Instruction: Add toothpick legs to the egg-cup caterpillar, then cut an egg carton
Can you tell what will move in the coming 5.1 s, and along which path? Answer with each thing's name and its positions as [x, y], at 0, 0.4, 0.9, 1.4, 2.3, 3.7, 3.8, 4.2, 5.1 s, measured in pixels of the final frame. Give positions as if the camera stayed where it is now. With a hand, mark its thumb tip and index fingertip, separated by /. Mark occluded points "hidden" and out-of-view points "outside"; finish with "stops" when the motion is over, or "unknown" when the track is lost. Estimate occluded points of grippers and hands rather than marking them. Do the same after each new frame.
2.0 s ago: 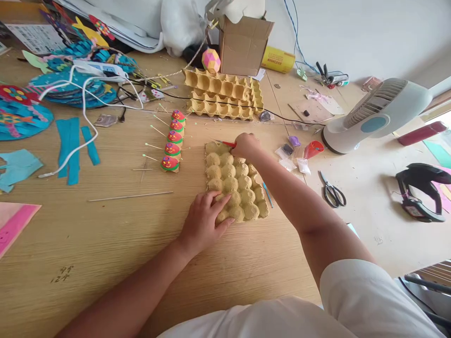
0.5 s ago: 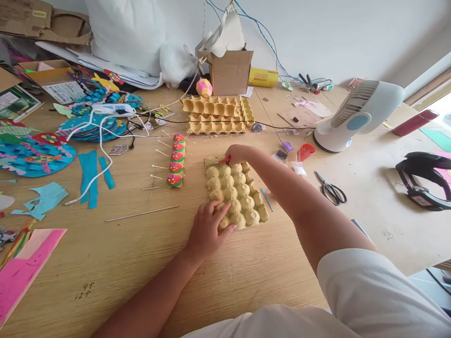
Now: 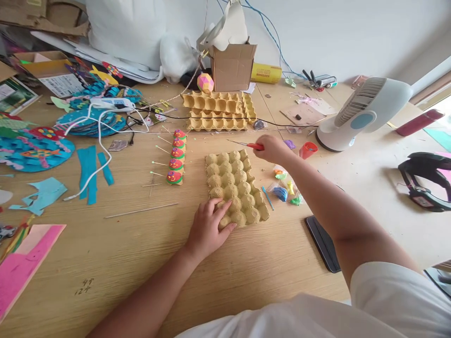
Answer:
yellow egg carton tray: [235, 188] [236, 190] [240, 190] [225, 171] [238, 203] [232, 196] [231, 194] [231, 190] [229, 190]
red utility knife: [254, 146] [275, 161] [309, 190] [300, 194] [280, 220] [279, 233] [274, 239] [266, 242] [260, 235]
left hand: [233, 222]/[231, 202] [232, 229]/[231, 199] [224, 225]/[220, 195] [164, 152]/[194, 157] [213, 185]/[215, 178] [240, 241]/[246, 227] [237, 239]/[245, 225] [235, 238]/[246, 228] [239, 235]/[242, 231]
right hand: [256, 152]/[256, 154] [276, 170]/[274, 171] [296, 197]/[291, 195] [288, 199]/[289, 204] [273, 228]/[282, 232] [276, 242]/[273, 225] [273, 250]/[272, 229] [274, 262]/[265, 236] [268, 258]/[262, 230]

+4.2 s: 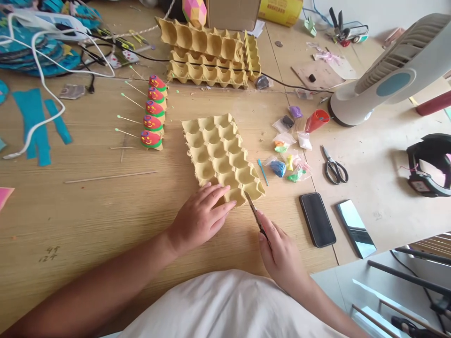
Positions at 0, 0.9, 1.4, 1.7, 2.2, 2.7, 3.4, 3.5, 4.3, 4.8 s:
red utility knife: [257, 218] [251, 210] [253, 214] [254, 215] [252, 215] [254, 217] [253, 215] [253, 215] [252, 212] [249, 204]
left hand: [223, 212]/[236, 203] [227, 209]/[232, 206] [228, 209]/[232, 206] [229, 209]/[231, 205] [229, 207]/[230, 205] [234, 210]/[237, 204] [239, 206]/[235, 208] [239, 205]/[235, 208] [239, 205]/[234, 210] [237, 201]/[234, 205]
right hand: [263, 237]/[256, 212] [257, 233]/[253, 206] [257, 233]/[254, 207] [257, 233]/[254, 208] [258, 240]/[254, 212] [261, 242]/[255, 214] [260, 241]/[255, 214] [260, 240]/[254, 213] [260, 240]/[253, 212] [255, 224]/[249, 201]

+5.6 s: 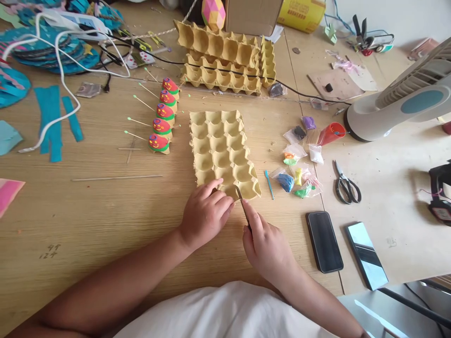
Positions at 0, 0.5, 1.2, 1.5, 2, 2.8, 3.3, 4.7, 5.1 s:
red utility knife: [245, 209] [248, 201] [240, 196] [242, 199] [241, 199] [241, 196] [241, 195] [238, 195] [236, 191]
left hand: [232, 204]/[231, 203] [233, 201]/[230, 203] [233, 201]/[229, 204] [234, 200]/[229, 204] [233, 200]/[229, 205] [233, 200]/[230, 205] [233, 200]/[229, 204] [230, 196]/[232, 194] [231, 196]/[229, 200]

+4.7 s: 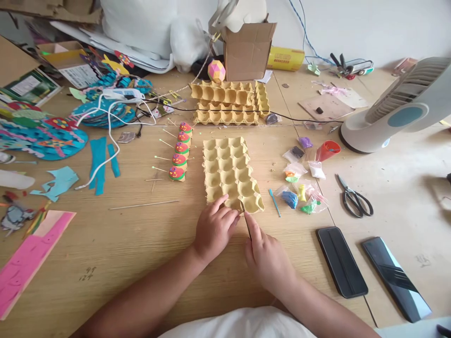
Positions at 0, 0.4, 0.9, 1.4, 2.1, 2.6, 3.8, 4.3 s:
right hand: [251, 240]/[246, 215] [252, 246]/[245, 217] [252, 245]/[246, 216] [254, 245]/[247, 215] stops

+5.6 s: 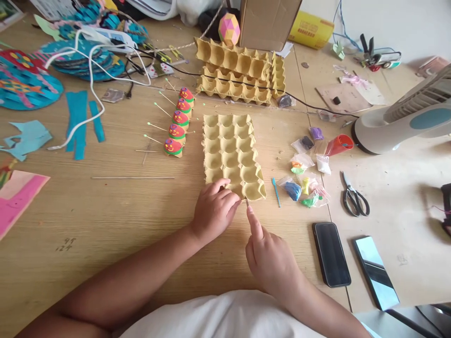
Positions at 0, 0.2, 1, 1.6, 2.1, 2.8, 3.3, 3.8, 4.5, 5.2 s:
red utility knife: [248, 206] [246, 198] [245, 194] [245, 200] [248, 204] [250, 209] [248, 205] [247, 203] [248, 204] [245, 198]
right hand: [252, 239]/[247, 210] [249, 232]/[246, 204] [248, 226]/[245, 200] [249, 235]/[245, 207] [253, 238]/[249, 208] [258, 241]/[251, 209] [255, 242]/[248, 211] [252, 237]/[247, 208] [252, 236]/[248, 208] [251, 231]/[246, 203]

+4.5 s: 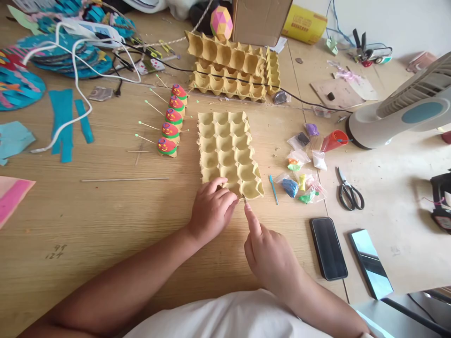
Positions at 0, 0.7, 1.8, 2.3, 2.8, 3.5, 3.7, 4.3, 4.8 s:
yellow egg carton tray: [228, 154] [228, 153] [227, 154] [227, 153] [227, 153] [227, 153] [228, 154] [227, 160] [227, 166]
red utility knife: [245, 202] [243, 196] [256, 206] [247, 207] [244, 198] [244, 197] [245, 202] [257, 209] [253, 216]
left hand: [236, 198]/[235, 202] [236, 198]/[233, 203] [236, 198]/[233, 203] [238, 199]/[235, 201] [237, 199]/[234, 202] [236, 199]/[234, 203] [236, 198]/[234, 203] [238, 204]/[242, 195] [235, 200]/[238, 195]
right hand: [251, 234]/[246, 206] [249, 229]/[244, 201] [254, 220]/[252, 192] [255, 236]/[248, 206] [250, 230]/[245, 201] [250, 229]/[245, 200] [250, 234]/[246, 205] [255, 222]/[257, 190] [254, 232]/[250, 202]

